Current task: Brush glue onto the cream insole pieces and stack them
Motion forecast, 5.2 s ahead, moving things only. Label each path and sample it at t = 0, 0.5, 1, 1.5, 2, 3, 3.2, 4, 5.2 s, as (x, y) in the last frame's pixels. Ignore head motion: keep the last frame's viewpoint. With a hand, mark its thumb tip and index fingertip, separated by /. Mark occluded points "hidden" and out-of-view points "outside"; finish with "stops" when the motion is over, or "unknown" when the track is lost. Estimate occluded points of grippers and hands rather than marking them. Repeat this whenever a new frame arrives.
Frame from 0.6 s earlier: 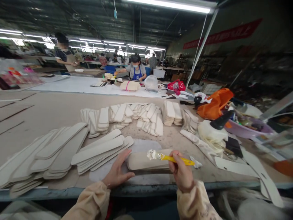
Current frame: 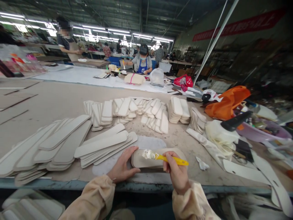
yellow-handled glue brush: (163, 158) (153, 158) (181, 158) (191, 161) (156, 163) (193, 159) (196, 160) (165, 159) (198, 156)
right hand: (168, 153)/(164, 157) (154, 152)/(153, 158) (183, 153)/(180, 158) (192, 156)/(189, 160) (159, 158)/(157, 164) (197, 155)/(192, 160) (196, 155)/(193, 161) (167, 157)/(163, 161) (196, 150)/(196, 158)

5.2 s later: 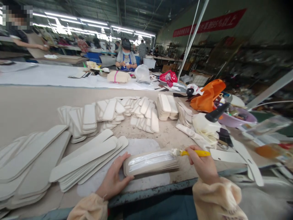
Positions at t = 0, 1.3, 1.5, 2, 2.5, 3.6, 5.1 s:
yellow-handled glue brush: (188, 153) (154, 167) (148, 167) (166, 163) (149, 168) (191, 159) (192, 157)
cream insole piece: (85, 159) (85, 159) (85, 159) (85, 159) (85, 159) (85, 159) (91, 156)
left hand: (129, 175)/(127, 154) (130, 176)/(124, 152) (130, 176)/(123, 152) (130, 174)/(124, 152) (130, 175)/(124, 153) (121, 175)/(118, 156) (96, 159)/(96, 155)
right hand: (186, 148)/(187, 155) (155, 163)/(151, 167) (148, 164)/(144, 167) (166, 159)/(163, 164) (148, 165)/(145, 168) (195, 155)/(188, 158) (197, 155)/(190, 157)

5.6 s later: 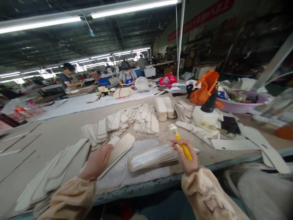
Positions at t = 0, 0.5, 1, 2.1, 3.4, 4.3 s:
yellow-handled glue brush: (180, 141) (181, 143) (173, 144) (173, 144) (156, 153) (168, 145)
beige insole base piece: (153, 156) (153, 156) (153, 156) (153, 156) (153, 156) (147, 158)
cream insole piece: (114, 154) (154, 155) (150, 156) (151, 157) (152, 156) (149, 155)
left hand: (112, 150)/(114, 150) (143, 157)/(144, 155) (130, 160)/(130, 156) (130, 161)/(132, 159) (135, 160)/(133, 157) (133, 154)/(131, 154)
right hand: (177, 146)/(178, 145) (174, 145)/(179, 147) (168, 147)/(171, 146) (169, 149)/(170, 147) (154, 163)/(155, 159) (163, 154)/(165, 151)

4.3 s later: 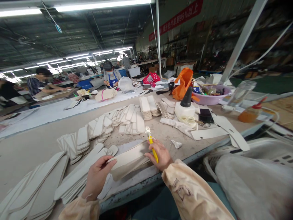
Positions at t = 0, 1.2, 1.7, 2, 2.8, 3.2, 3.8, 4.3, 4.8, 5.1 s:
yellow-handled glue brush: (152, 144) (148, 155) (146, 156) (145, 157) (145, 159) (145, 158) (145, 159) (146, 157) (146, 159) (145, 160)
beige insole base piece: (130, 161) (128, 161) (127, 164) (120, 166) (116, 166) (115, 169) (116, 168) (118, 167) (120, 168) (120, 168)
cream insole piece: (130, 159) (128, 160) (127, 163) (120, 165) (116, 165) (115, 169) (116, 168) (118, 166) (120, 168) (120, 168)
left hand: (115, 160)/(114, 160) (110, 155)/(109, 147) (115, 155)/(114, 147) (100, 156)/(97, 149) (96, 158)/(91, 151) (95, 159)/(89, 154) (98, 158)/(95, 153) (112, 162)/(107, 153) (111, 163)/(108, 155) (113, 163)/(111, 156)
right hand: (147, 153)/(149, 150) (141, 162)/(148, 164) (141, 165)/(147, 165) (140, 169)/(147, 165) (140, 168)/(146, 165) (139, 168)/(147, 165) (140, 167)/(147, 165) (140, 166)/(146, 163) (142, 167)/(146, 166) (142, 168)/(145, 167)

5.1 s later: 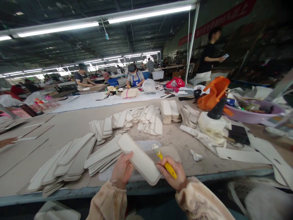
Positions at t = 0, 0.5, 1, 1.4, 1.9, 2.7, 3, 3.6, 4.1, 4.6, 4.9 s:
yellow-handled glue brush: (163, 159) (160, 163) (159, 164) (160, 163) (159, 163) (158, 164) (158, 164) (159, 163) stops
beige insole base piece: (139, 159) (140, 161) (140, 162) (140, 163) (142, 163) (141, 162) (141, 161) (139, 162) (131, 162) (124, 166) (124, 166)
cream insole piece: (139, 159) (139, 161) (139, 162) (140, 163) (141, 163) (141, 162) (140, 161) (138, 162) (130, 161) (124, 166) (124, 166)
left hand: (133, 153)/(132, 146) (133, 154)/(132, 149) (134, 154)/(134, 150) (135, 155)/(134, 151) (135, 155)/(135, 150) (135, 155)/(135, 151) (136, 155)/(136, 151) (133, 155)/(134, 150) (124, 154)/(125, 149) (118, 158)/(120, 152) (118, 159)/(119, 152)
right hand: (159, 166)/(162, 166) (157, 169)/(159, 171) (157, 169)/(158, 172) (158, 170)/(159, 172) (160, 171)/(159, 172) (159, 172)/(158, 174) (158, 172)/(158, 174) (159, 170)/(158, 171) (160, 167)/(159, 168) stops

